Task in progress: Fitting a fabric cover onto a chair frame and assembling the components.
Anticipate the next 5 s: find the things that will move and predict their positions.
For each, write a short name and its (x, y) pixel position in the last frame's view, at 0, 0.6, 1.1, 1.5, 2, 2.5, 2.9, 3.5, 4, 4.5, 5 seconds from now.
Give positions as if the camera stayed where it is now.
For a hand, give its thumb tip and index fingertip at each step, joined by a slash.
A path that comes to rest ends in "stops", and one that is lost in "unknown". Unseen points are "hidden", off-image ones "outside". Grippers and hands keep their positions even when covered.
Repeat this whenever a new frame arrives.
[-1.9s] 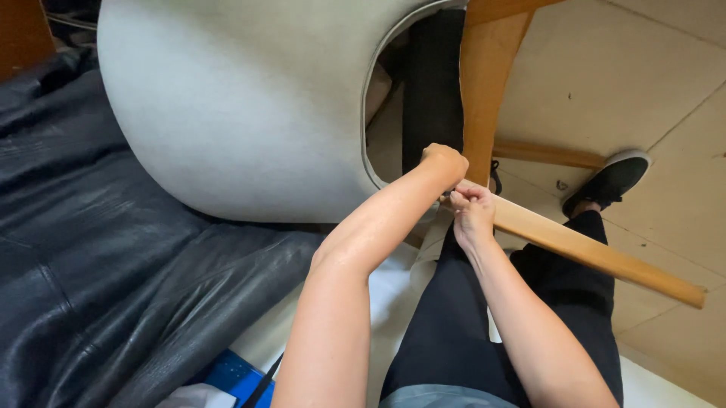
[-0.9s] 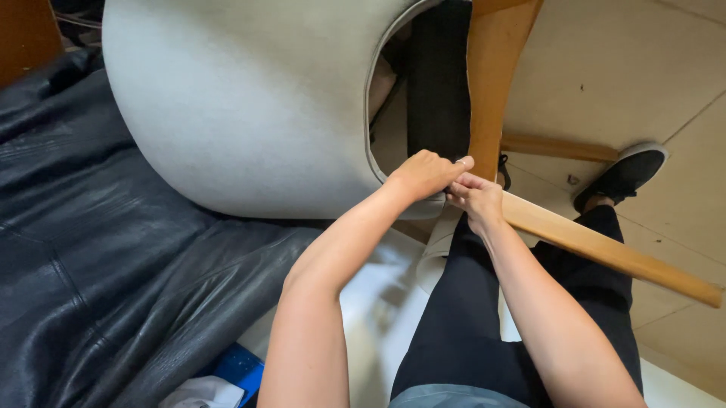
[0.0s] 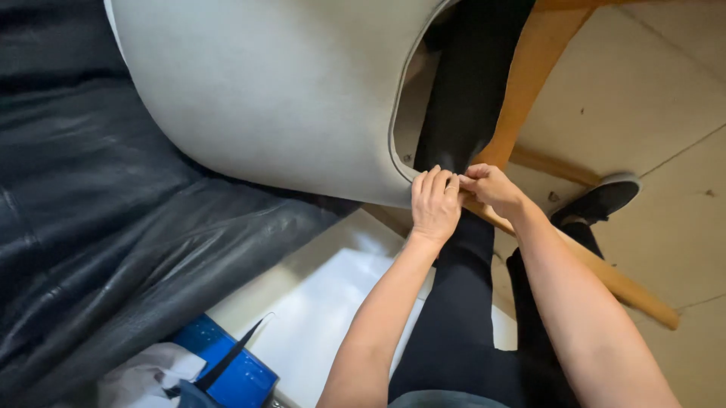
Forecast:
black fabric seat cover: (471, 85) (476, 78) (483, 74) (487, 79) (483, 71) (487, 73) (488, 72) (489, 72) (486, 68) (479, 71) (478, 70)
left hand: (457, 178)/(455, 177) (450, 175)/(456, 183) (454, 176)/(455, 184) (462, 177)/(462, 185) (461, 153)/(472, 109) (456, 168)/(484, 117) (468, 152)/(485, 114) (468, 149)/(485, 115) (470, 148)/(483, 114) (469, 145)/(427, 121) (446, 140)/(429, 128)
right hand: (457, 178)/(460, 187) (491, 53)/(535, 25) outside outside outside outside (543, 13)/outside (543, 6)/(552, 25) (541, 14)/(547, 12) outside (451, 100)/(504, 57)

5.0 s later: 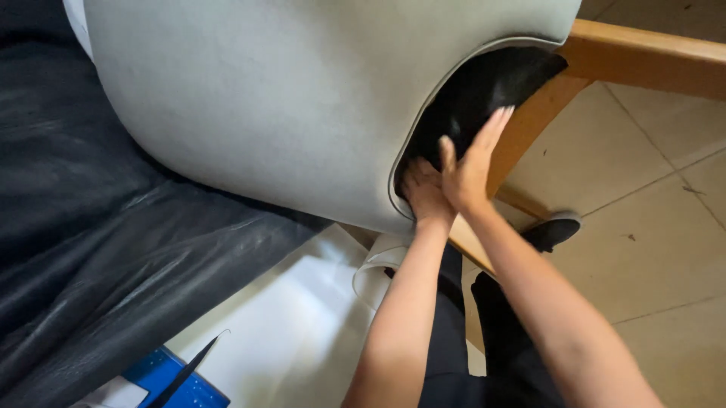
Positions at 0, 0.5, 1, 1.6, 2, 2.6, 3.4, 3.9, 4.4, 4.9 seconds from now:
grey upholstered chair with wooden legs: (363, 108) (363, 108) (363, 108) (363, 108) (363, 108) (363, 108) (354, 82) (356, 78) (367, 89) (380, 86)
black fabric seat cover: (471, 104) (469, 116) (475, 111) (469, 112) (469, 114) (476, 116) (484, 142) stops
left hand: (436, 170)/(421, 156) (441, 193)/(418, 154) (459, 187)/(424, 141) (457, 185)/(421, 145) (458, 187)/(422, 147) (460, 184)/(417, 145) (235, 177)/(248, 196) (290, 218)/(331, 208) (302, 253)/(327, 239) (272, 263)/(291, 237)
right hand: (451, 135)/(509, 106) (476, 119)/(522, 95) (526, 79)/(541, 79) (533, 77)/(543, 70) (525, 72)/(545, 55) (552, 72)/(564, 40) (492, 289)/(511, 261) (498, 291)/(515, 272) (507, 288)/(521, 275) (515, 293)/(532, 271)

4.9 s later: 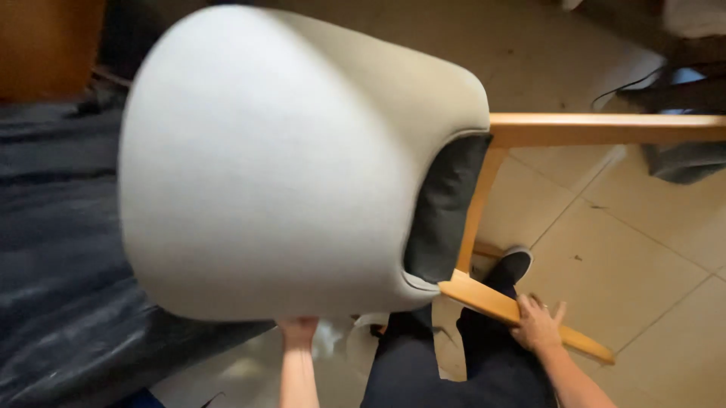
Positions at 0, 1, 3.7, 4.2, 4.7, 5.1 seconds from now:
grey upholstered chair with wooden legs: (346, 181) hidden outside outside outside outside
black fabric seat cover: (445, 207) (445, 207) (651, 332) (679, 346) (613, 371) (677, 363)
right hand: (512, 328)/(517, 303) outside unknown

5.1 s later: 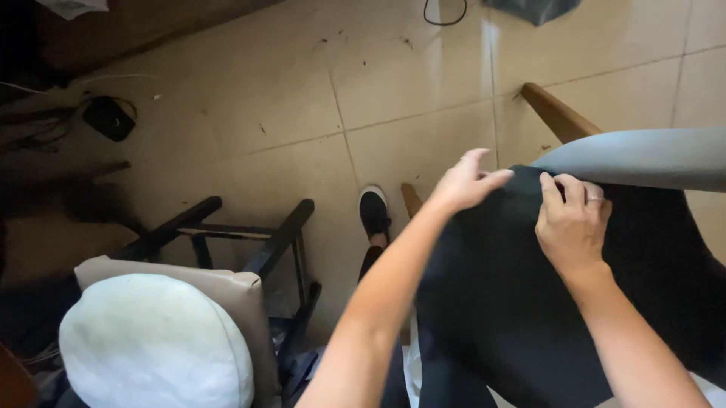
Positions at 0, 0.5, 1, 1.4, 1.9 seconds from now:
black fabric seat cover: (556, 289) (550, 289) (554, 289) (540, 277) (538, 277)
left hand: (503, 175)/(484, 155) (533, 174)/(534, 174) (534, 171)/(519, 182) (477, 209)/(465, 205) (444, 222)/(432, 237)
right hand: (549, 196)/(543, 179) (556, 201)/(548, 177) (549, 197)/(541, 179) (526, 177)/(532, 166) (527, 171)/(544, 164)

